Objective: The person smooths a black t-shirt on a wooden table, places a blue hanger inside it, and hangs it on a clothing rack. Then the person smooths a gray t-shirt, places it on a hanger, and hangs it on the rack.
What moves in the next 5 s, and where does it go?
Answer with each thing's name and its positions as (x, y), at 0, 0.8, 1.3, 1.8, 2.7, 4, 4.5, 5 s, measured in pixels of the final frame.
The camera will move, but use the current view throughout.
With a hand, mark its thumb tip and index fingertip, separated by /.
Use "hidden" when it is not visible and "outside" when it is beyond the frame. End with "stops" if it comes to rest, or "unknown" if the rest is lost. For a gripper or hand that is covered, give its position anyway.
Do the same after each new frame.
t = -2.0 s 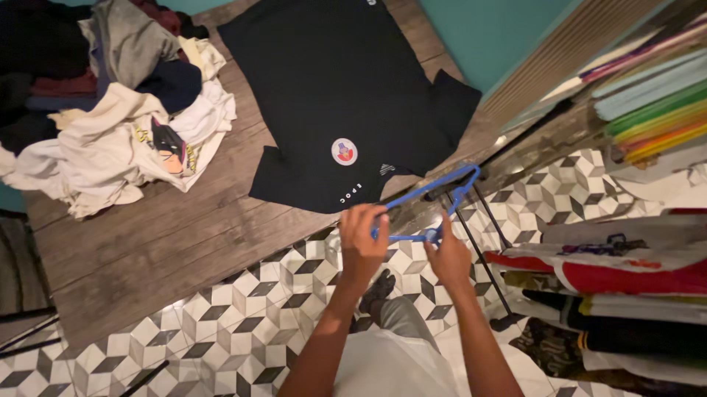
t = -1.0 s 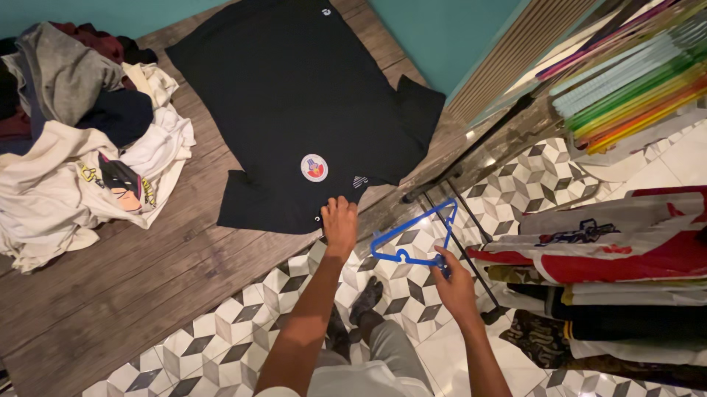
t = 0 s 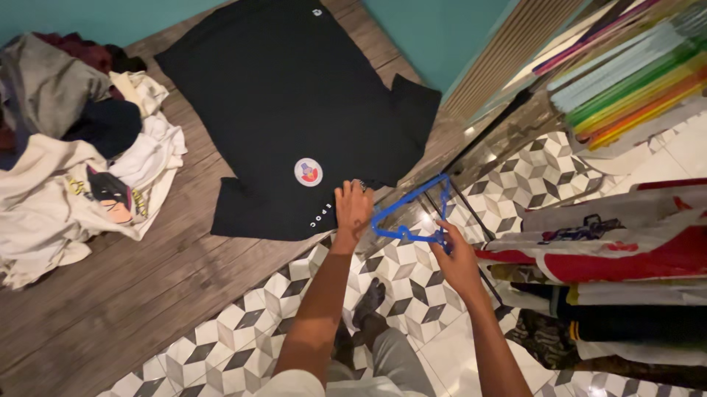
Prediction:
black t-shirt with round logo: (298, 112) (303, 111) (300, 107) (299, 102) (307, 95) (305, 95) (306, 109) (297, 106)
blue plastic hanger: (420, 215) (367, 252) (359, 229) (359, 225) (387, 213) (374, 211) (351, 201) (353, 205)
left hand: (369, 196)/(366, 195) (322, 212)/(324, 208) (308, 229)/(309, 222) (330, 205)/(332, 201) (393, 180)/(400, 167) (399, 178)/(401, 176) (399, 185)/(402, 183) (304, 185)/(303, 183)
right hand: (432, 243)/(439, 221) (395, 268)/(392, 247) (386, 245)/(386, 228) (385, 240)/(387, 225) (384, 237)/(385, 222) (377, 224)/(377, 208) (385, 211)/(392, 205) (390, 207)/(391, 194)

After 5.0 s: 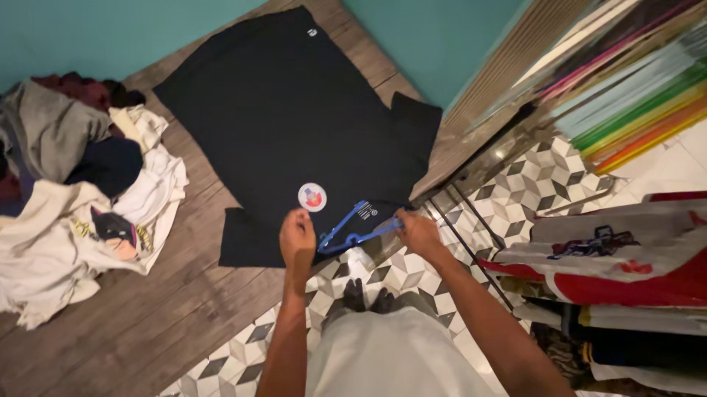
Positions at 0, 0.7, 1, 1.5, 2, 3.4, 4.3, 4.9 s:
blue plastic hanger: (359, 228) (356, 221) (356, 222) (359, 225) (361, 218) (363, 231) (371, 240) (371, 240)
left hand: (306, 215)/(306, 212) (357, 237)/(342, 245) (350, 231)/(339, 229) (322, 233)/(317, 231) (315, 233)/(309, 231) (347, 233)/(341, 235) (358, 243)/(334, 221) (374, 250)/(369, 224)
right hand: (397, 228)/(397, 215) (397, 225)/(392, 212) (385, 226)/(392, 216) (389, 226)/(399, 216) (390, 217)/(401, 209) (370, 233)/(369, 221) (402, 207)/(397, 200) (407, 195)/(408, 179)

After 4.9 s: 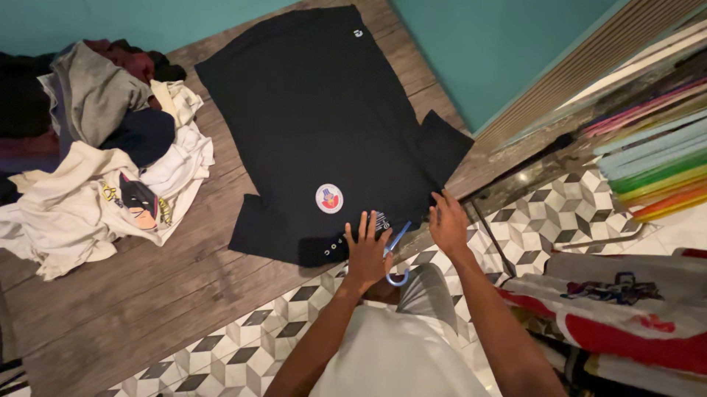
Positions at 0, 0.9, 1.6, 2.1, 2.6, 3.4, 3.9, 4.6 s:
black t-shirt with round logo: (325, 135) (348, 129) stops
left hand: (391, 256)/(391, 229) (425, 213)/(410, 191) (443, 196)/(416, 171) (411, 200)/(394, 185) (298, 219)/(283, 208) (284, 213)/(262, 191) (278, 209)/(252, 192) (311, 214)/(294, 195)
right hand: (432, 208)/(435, 193) (442, 152)/(449, 132) (445, 145)/(450, 122) (434, 159)/(441, 138) (321, 216)/(313, 194) (303, 209)/(297, 185) (305, 210)/(298, 185) (345, 196)/(342, 178)

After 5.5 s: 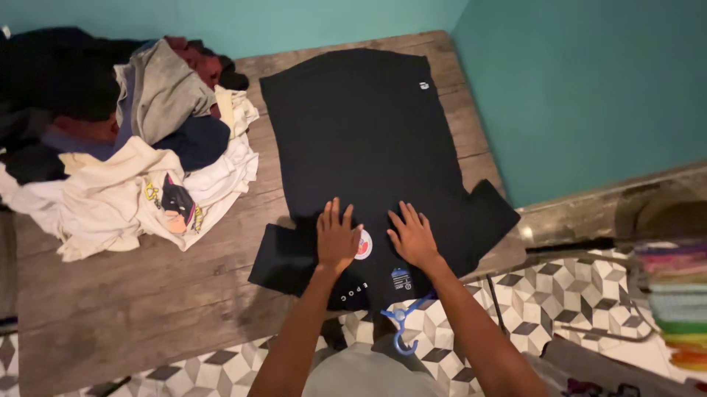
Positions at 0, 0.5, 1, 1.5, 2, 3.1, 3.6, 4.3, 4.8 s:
black t-shirt with round logo: (370, 179) (370, 179) (370, 179) (370, 179) (370, 179) (370, 179) (370, 179) (380, 188) (451, 320)
blue plastic hanger: (400, 315) (400, 315) (400, 315) (400, 315) (400, 315) (400, 315) (425, 320) (449, 317) outside
left hand: (362, 224)/(350, 203) (354, 185)/(335, 165) (365, 139)/(349, 118) (372, 82)/(360, 58) (367, 72)/(355, 50) (391, 136)/(381, 115) (426, 315)/(441, 296) (435, 332)/(438, 320) outside
right hand: (390, 230)/(392, 211) (434, 168)/(442, 146) (418, 138)/(427, 116) (379, 100)/(383, 77) (401, 55)/(417, 36) (475, 210)/(465, 207) (436, 314)/(447, 319) (468, 339)/(481, 338) outside

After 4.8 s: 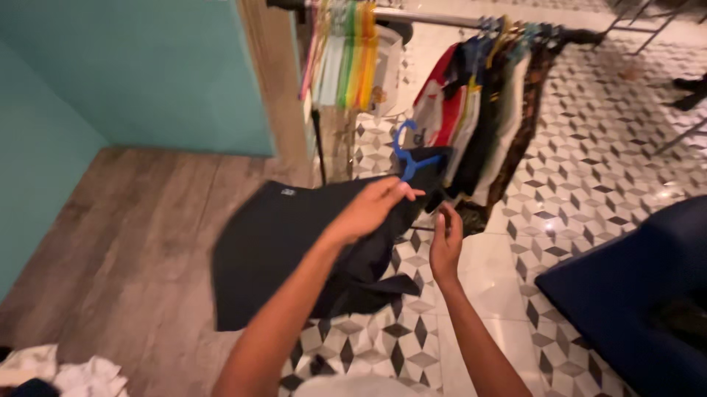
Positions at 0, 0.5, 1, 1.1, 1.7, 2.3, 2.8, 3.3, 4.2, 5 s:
black t-shirt with round logo: (320, 248) (444, 222) (434, 244) (427, 248) (521, 264) (534, 282) (539, 287) (526, 279) (558, 253) (523, 286)
blue plastic hanger: (411, 163) (450, 149) (472, 177) (469, 175) (628, 223) outside outside (655, 239) outside (701, 250)
left hand: (403, 187)/(407, 199) (415, 160)/(413, 163) (438, 179)/(439, 182) (439, 179)/(441, 180) (519, 200)/(504, 185) (509, 189)/(510, 179) (499, 200)/(503, 175) (478, 198)/(479, 181) (487, 273)/(479, 265) (451, 240)/(438, 230)
right hand: (441, 216)/(443, 205) (493, 256)/(498, 242) (490, 261)/(486, 252) (488, 260)/(480, 250) (542, 192)/(536, 184) (585, 209)/(572, 205) (587, 200)/(576, 196) (557, 198)/(554, 195) (653, 142)/(639, 154) (548, 184)/(540, 186)

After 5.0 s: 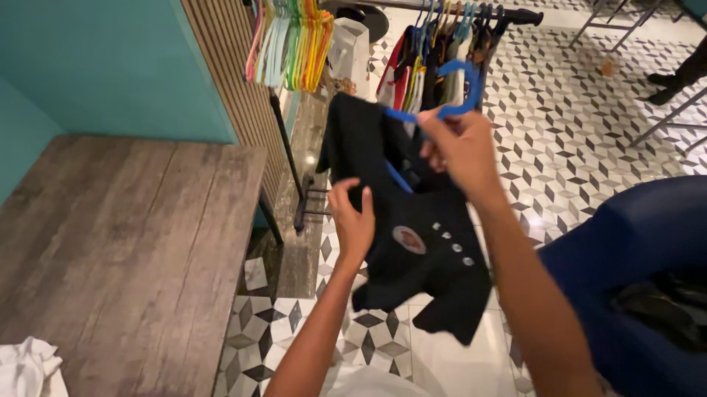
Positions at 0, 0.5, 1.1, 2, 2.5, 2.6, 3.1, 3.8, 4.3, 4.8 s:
black t-shirt with round logo: (407, 221) (389, 249) (376, 212) (365, 125) (373, 91) (378, 83) (380, 39) (380, 64) (379, 65) (385, 67)
blue plastic hanger: (431, 116) (392, 164) (397, 152) (385, 81) (396, 48) (401, 39) (395, 12) (397, 26) (399, 29) (411, 30)
left hand: (368, 193)/(358, 185) (403, 178)/(402, 171) (401, 160)/(400, 164) (372, 103)/(377, 101) (385, 79)/(387, 77) (389, 69)/(390, 67) (390, 25)/(389, 19) (404, 19)/(407, 3) (406, 22)/(408, 6) (417, 21)/(417, 6)
right hand: (422, 119)/(420, 124) (404, 173)/(397, 172) (399, 185)/(398, 186) (381, 100)/(382, 103) (392, 64)/(392, 69) (397, 57)/(397, 61) (408, 42)/(410, 43) (379, 79)/(390, 85) (388, 81)/(396, 84) (400, 83)/(404, 82)

